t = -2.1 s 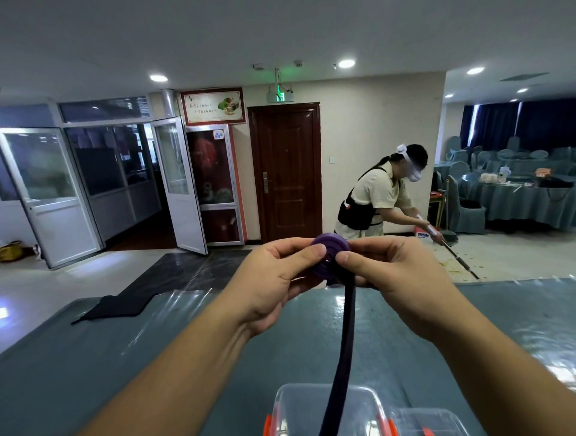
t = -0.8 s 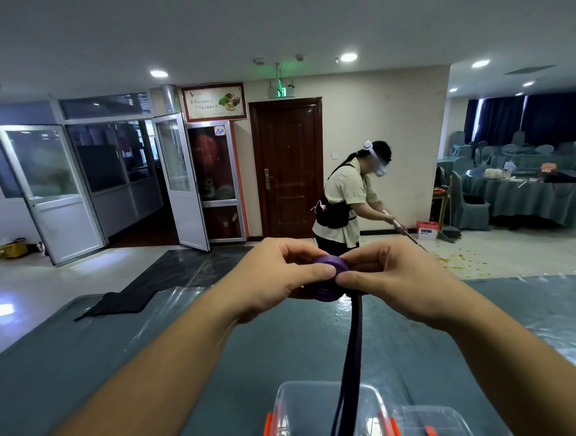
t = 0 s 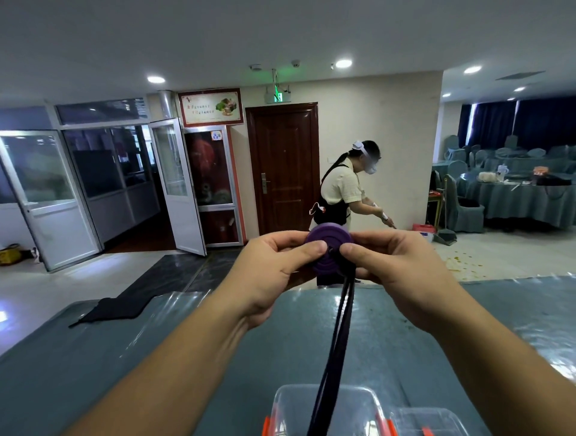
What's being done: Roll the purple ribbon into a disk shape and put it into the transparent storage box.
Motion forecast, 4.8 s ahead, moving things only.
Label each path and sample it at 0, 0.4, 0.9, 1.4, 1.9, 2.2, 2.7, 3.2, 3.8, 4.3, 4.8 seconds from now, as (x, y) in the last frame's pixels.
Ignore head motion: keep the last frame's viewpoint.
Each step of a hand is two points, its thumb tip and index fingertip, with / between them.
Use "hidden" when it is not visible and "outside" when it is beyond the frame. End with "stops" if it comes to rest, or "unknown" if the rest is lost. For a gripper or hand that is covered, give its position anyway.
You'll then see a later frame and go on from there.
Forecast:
purple ribbon: (329, 249) (326, 248) (330, 249) (330, 254) (328, 253) (329, 252) (329, 250) (329, 237) (327, 249) stops
left hand: (324, 248)/(326, 240) (323, 246)/(325, 236) (323, 254)/(327, 241) (323, 252)/(327, 241) (325, 256)/(326, 243) (324, 253)/(328, 237) (324, 247)/(328, 234) (321, 237)/(326, 225) (323, 251)/(323, 236) (325, 251)/(326, 235) (329, 256)/(328, 240)
right hand: (345, 250)/(334, 238) (343, 248)/(334, 235) (347, 252)/(338, 236) (346, 252)/(337, 241) (347, 252)/(335, 243) (345, 249)/(335, 237) (346, 247)/(336, 233) (346, 234)/(338, 224) (343, 243)/(333, 233) (346, 247)/(335, 237) (346, 246)/(334, 239)

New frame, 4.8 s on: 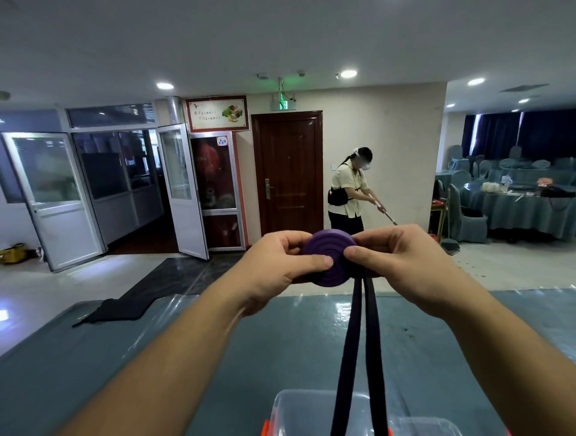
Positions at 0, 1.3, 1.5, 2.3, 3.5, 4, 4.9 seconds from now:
purple ribbon: (332, 256) (327, 252) (327, 244) (329, 252) (334, 258) (333, 246) (338, 247)
left hand: (331, 261)/(330, 246) (324, 250)/(324, 235) (324, 242)/(327, 227) (321, 249)/(325, 236) (327, 259)/(327, 241) (328, 252)/(327, 234) (334, 249)/(333, 233)
right hand: (347, 252)/(336, 245) (345, 253)/(336, 244) (348, 241)/(340, 230) (351, 245)/(340, 236) (351, 245)/(341, 237) (356, 237)/(346, 226) (362, 240)/(350, 231)

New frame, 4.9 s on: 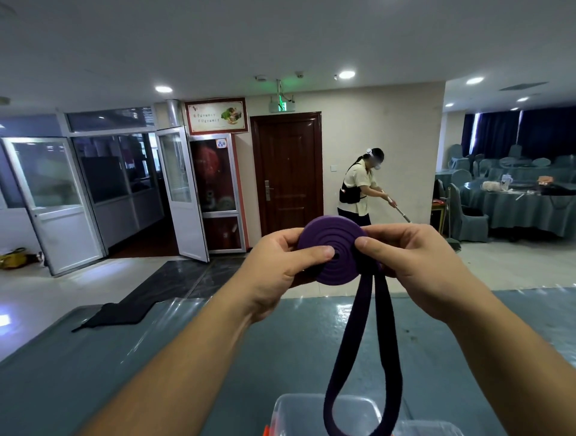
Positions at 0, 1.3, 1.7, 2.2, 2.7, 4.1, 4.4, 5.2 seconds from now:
purple ribbon: (335, 250) (336, 249) (338, 255) (336, 254) (334, 255) (331, 248) (331, 270) (308, 264)
left hand: (330, 252)/(330, 235) (331, 253)/(331, 236) (331, 255)/(328, 236) (330, 259)/(327, 238) (329, 257)/(326, 236) (328, 251)/(323, 235) (329, 265)/(330, 225) (310, 258)/(313, 226)
right hand: (359, 243)/(347, 233) (368, 245)/(351, 240) (366, 247)/(352, 239) (365, 244)/(348, 238) (359, 248)/(345, 240) (359, 240)/(343, 235) (357, 253)/(337, 248) (352, 291)/(345, 270)

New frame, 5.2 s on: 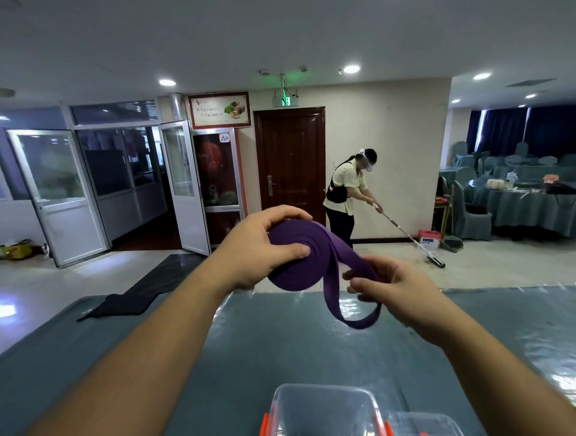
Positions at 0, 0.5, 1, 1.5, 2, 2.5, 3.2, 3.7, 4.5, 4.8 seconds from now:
purple ribbon: (308, 255) (296, 248) (295, 251) (316, 275) (324, 279) (325, 265) (324, 249) (327, 251) (334, 259) (336, 263)
left hand: (310, 249)/(313, 218) (296, 240)/(293, 211) (294, 245)/(291, 217) (317, 269)/(327, 238) (324, 272)/(328, 233) (318, 256)/(320, 243) (317, 247)/(316, 237) (319, 255)/(319, 241) (334, 262)/(326, 247) (328, 260)/(320, 241)
right hand: (351, 283)/(344, 262) (362, 284)/(361, 290) (382, 272)/(371, 271) (337, 253)/(330, 240) (342, 261)/(330, 253) (354, 255)/(343, 247) (355, 238)/(353, 227) (359, 245)/(357, 233) (371, 249)/(363, 234) (375, 251)/(372, 245)

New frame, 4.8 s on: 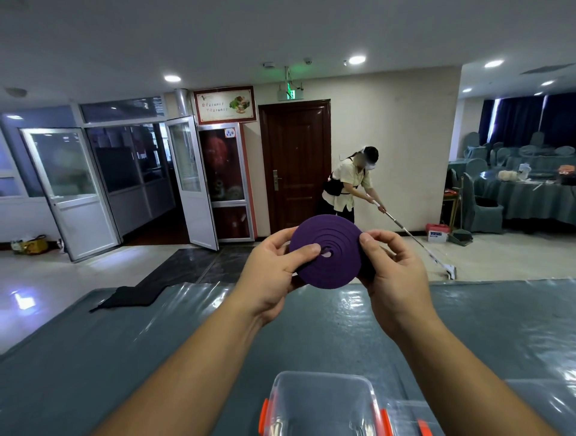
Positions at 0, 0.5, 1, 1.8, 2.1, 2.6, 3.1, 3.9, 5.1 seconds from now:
purple ribbon: (327, 252) (337, 282) (344, 309) (324, 412) (323, 430) (327, 435) outside (328, 423) outside
left hand: (318, 249)/(312, 231) (335, 283)/(328, 241) (340, 311)/(326, 281) (311, 411)/(313, 396) (310, 426)/(310, 418) (315, 432)/(312, 427) (315, 434)/(307, 426) (315, 430)/(323, 426) outside
right hand: (365, 240)/(361, 233) (363, 274)/(359, 253) (372, 307)/(370, 290) (344, 411)/(338, 397) (339, 427)/(336, 419) (343, 429)/(339, 424) (345, 429)/(340, 425) (338, 423)/(341, 414) outside

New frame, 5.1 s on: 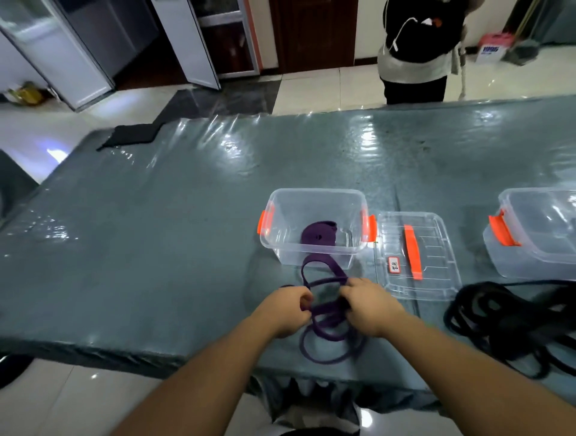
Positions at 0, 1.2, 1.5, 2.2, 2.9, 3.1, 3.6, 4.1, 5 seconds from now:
purple ribbon: (329, 314) (281, 66) (294, 32) outside outside outside outside outside outside
left hand: (308, 312)/(313, 299) outside outside outside outside outside outside outside outside
right hand: (350, 308)/(342, 298) outside outside outside outside outside outside outside outside

